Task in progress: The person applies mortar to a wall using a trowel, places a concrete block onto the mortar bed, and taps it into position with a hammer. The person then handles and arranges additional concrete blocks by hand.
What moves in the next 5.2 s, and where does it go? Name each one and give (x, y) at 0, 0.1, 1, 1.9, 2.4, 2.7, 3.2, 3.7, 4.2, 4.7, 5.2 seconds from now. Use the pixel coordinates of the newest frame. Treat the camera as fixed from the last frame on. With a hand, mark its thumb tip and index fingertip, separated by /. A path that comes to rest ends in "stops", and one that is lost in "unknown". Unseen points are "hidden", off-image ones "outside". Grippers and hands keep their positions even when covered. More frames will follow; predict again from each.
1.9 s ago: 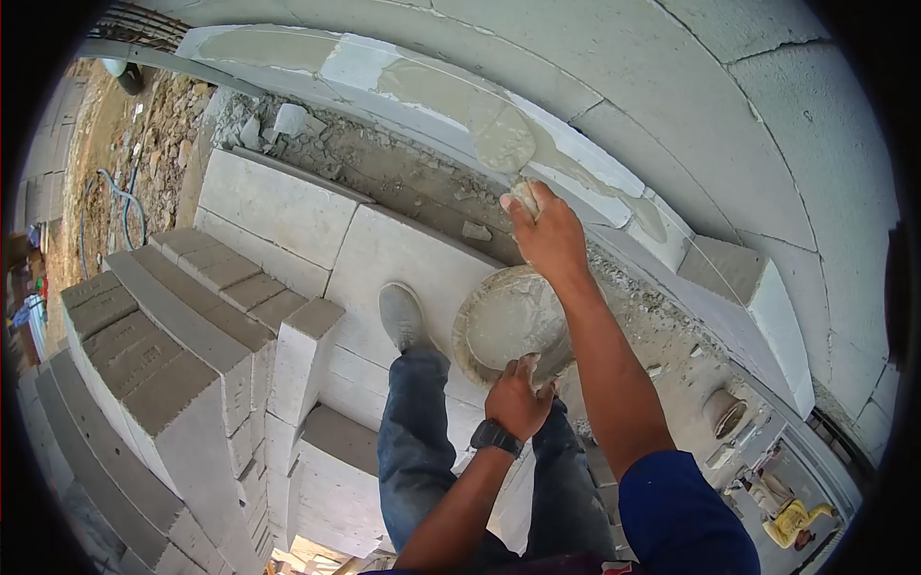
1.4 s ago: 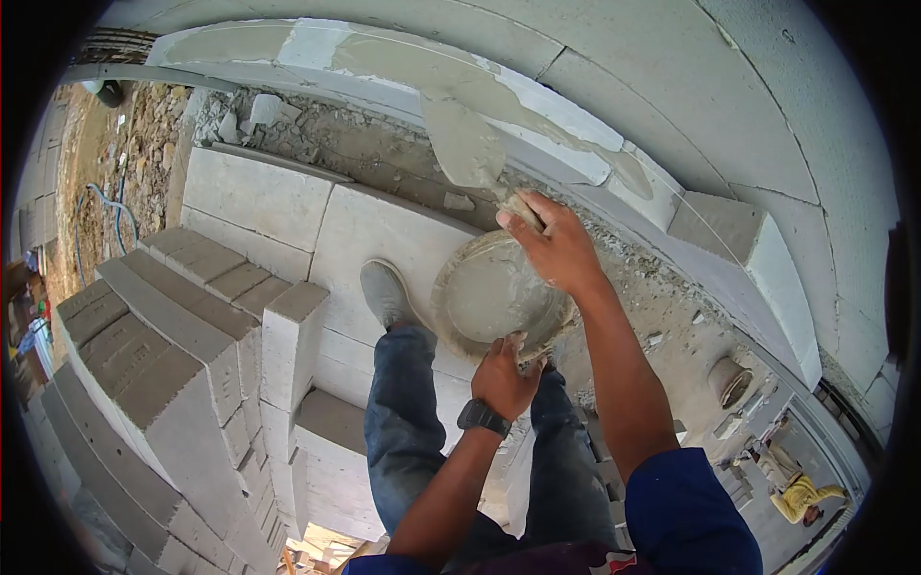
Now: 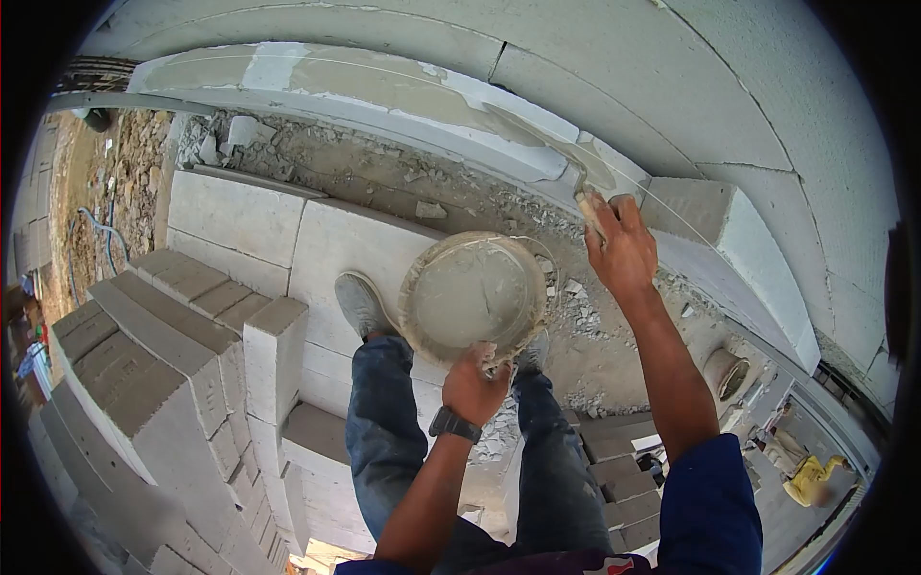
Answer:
wooden-handled mortar trowel: (558, 155) (538, 149) (482, 166) (435, 149) (586, 219) (555, 207) (585, 223) (508, 329) (527, 340) (628, 254) (603, 239)
left hand: (505, 364)/(490, 348) (502, 365)/(486, 346) (455, 375)/(447, 345) (483, 380)/(473, 356) (495, 393)/(486, 365) (497, 398)/(488, 372) (497, 396)/(487, 367) (489, 400)/(480, 374) (484, 400)/(481, 384) (493, 400)/(489, 379) (493, 395)/(488, 371)
right hand: (591, 232)/(591, 195) (573, 215)/(570, 178) (467, 214)/(485, 212) (416, 200)/(446, 186) (567, 260)/(567, 258) (550, 240)/(536, 241) (563, 259)/(562, 261) (515, 388)/(529, 361) (543, 396)/(552, 371) (636, 296)/(619, 284) (607, 276)/(593, 275)

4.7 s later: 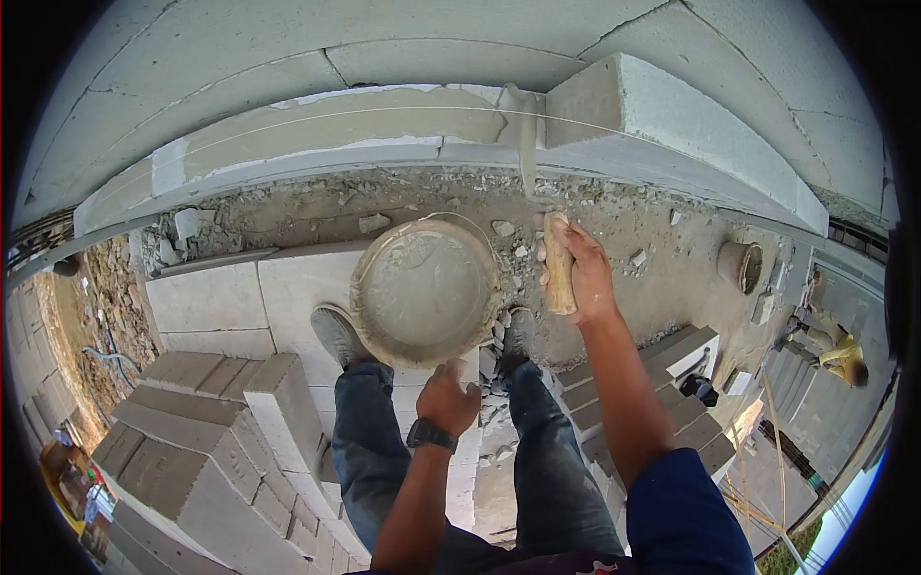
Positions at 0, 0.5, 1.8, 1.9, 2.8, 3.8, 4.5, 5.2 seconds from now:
wooden-handled mortar trowel: (532, 184) (489, 182) (485, 196) (507, 191) (512, 202) (410, 165) (369, 166) (430, 165)
mortar bucket with wire handle: (427, 290) (427, 290) (423, 290) (423, 291) (425, 289) (418, 291) (408, 292) (410, 291)
left hand: (471, 386)/(461, 366) (467, 381)/(455, 358) (468, 376)/(457, 353) (469, 377)/(457, 354) (473, 376)/(461, 354) (468, 375)/(454, 351) (458, 373)/(444, 352) unknown
right hand: (558, 226)/(540, 220) (508, 219)/(499, 224) (487, 249)/(493, 248) (501, 239)/(508, 235) (505, 247)/(507, 239) (422, 218)/(435, 213) (367, 216)/(390, 203) (424, 208)/(434, 213)

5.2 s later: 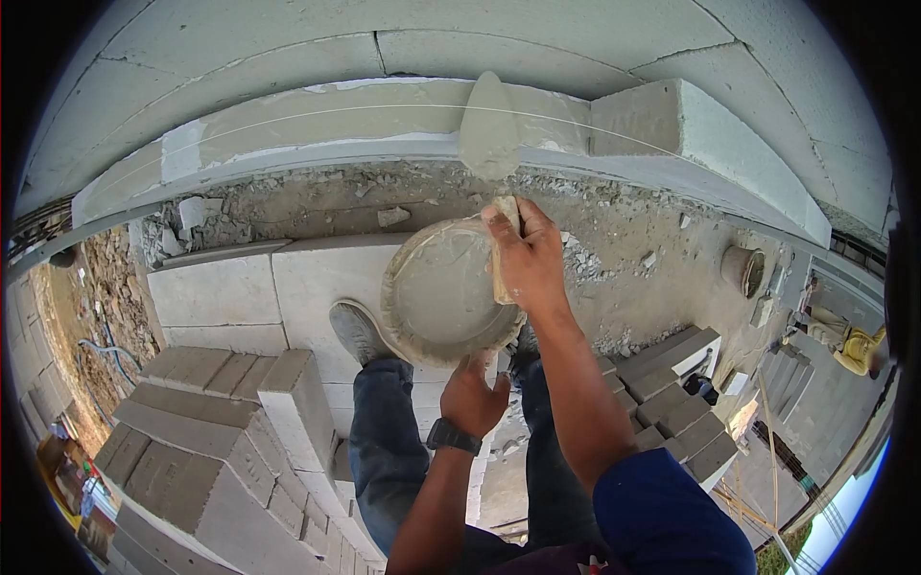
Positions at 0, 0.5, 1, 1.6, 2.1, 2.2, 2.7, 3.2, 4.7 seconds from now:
wooden-handled mortar trowel: (492, 167) (513, 188) (493, 186) (493, 172) (465, 177) (514, 181) (568, 198) (535, 301) (650, 226)
right hand: (488, 211)/(491, 216) (505, 245)/(517, 232) (483, 237)/(494, 234) (480, 213)/(483, 217) (460, 239)/(483, 210) (506, 240)/(520, 222) (562, 245)/(567, 232) (542, 361)/(550, 340) (684, 286)/(653, 266)

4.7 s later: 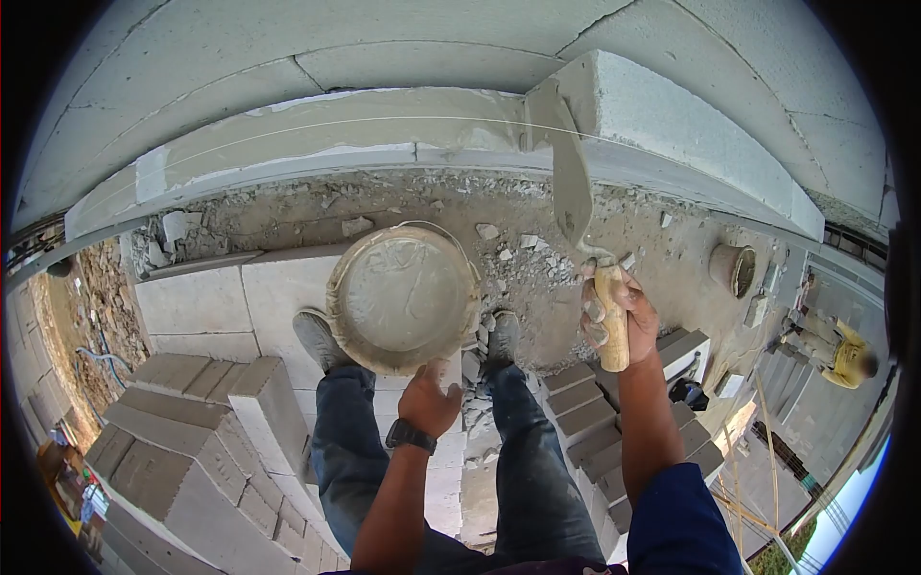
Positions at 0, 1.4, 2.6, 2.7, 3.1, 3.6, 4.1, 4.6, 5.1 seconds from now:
wooden-handled mortar trowel: (578, 223) (615, 85) (786, 153) (676, 301) (517, 179) (536, 226) (534, 261) (529, 171) (526, 227)
mortar bucket with wire handle: (403, 298) (387, 304) (377, 310) (380, 309) (390, 303) (394, 303) stops
left hand: (453, 386)/(443, 364) (435, 391)/(427, 369) (427, 384)/(418, 360) (427, 382)/(419, 357) (437, 388)/(428, 365) (441, 388)/(430, 366) (440, 387)/(430, 364) (449, 391)/(436, 367) (448, 389)/(439, 365)
right hand: (622, 289)/(585, 268) (717, 124)/(685, 90) (793, 294)/(812, 270) (609, 390)/(629, 370) (451, 220)/(463, 230) (471, 267)/(477, 274) (488, 303)/(491, 305) (468, 204)/(470, 208) (474, 272)/(481, 274)

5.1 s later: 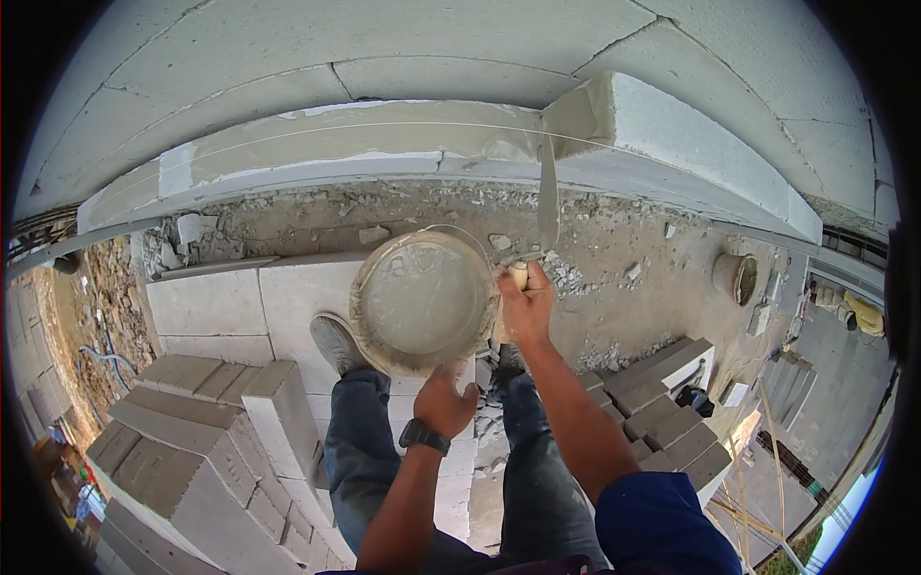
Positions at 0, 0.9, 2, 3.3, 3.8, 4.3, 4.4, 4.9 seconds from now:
wooden-handled mortar trowel: (545, 230) (454, 301) (422, 314) hidden hidden hidden hidden hidden
mortar bucket with wire handle: (424, 300) (416, 302) (402, 323) hidden hidden hidden hidden hidden
left hand: (470, 386)/(461, 363) (462, 385)/(451, 364) (337, 537)/(331, 531) outside outside unknown
right hand: (498, 272)/(505, 274) (469, 365)/(480, 339) (358, 457)/(346, 433) unknown

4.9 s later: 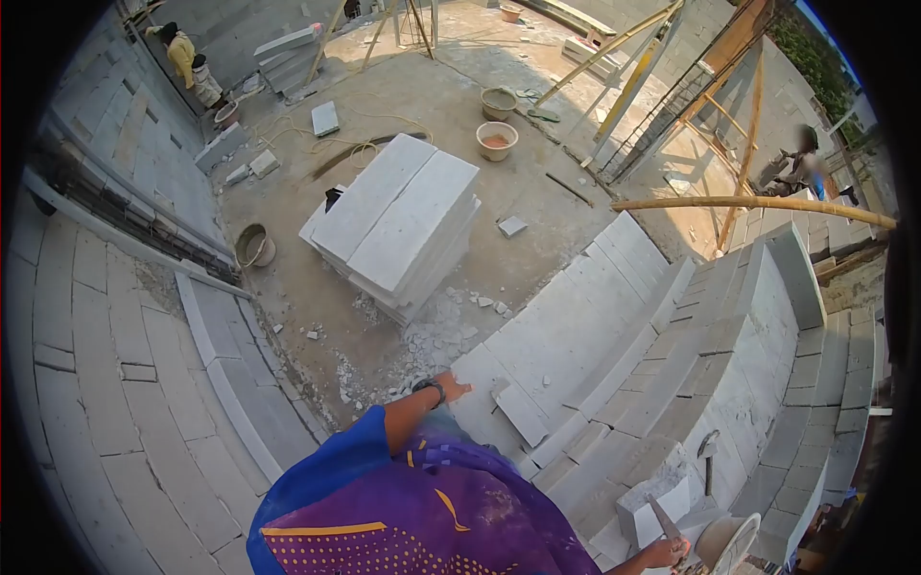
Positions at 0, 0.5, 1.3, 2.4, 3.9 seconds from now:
left hand: (473, 388)/(452, 377) (395, 357)/(387, 364) (386, 277)/(372, 286) (351, 282)/(349, 300) (373, 255)/(353, 243)
right hand: (683, 536)/(685, 541) (573, 366)/(582, 366) (473, 175)/(489, 174) (452, 174)/(464, 169) (435, 203)/(437, 185)

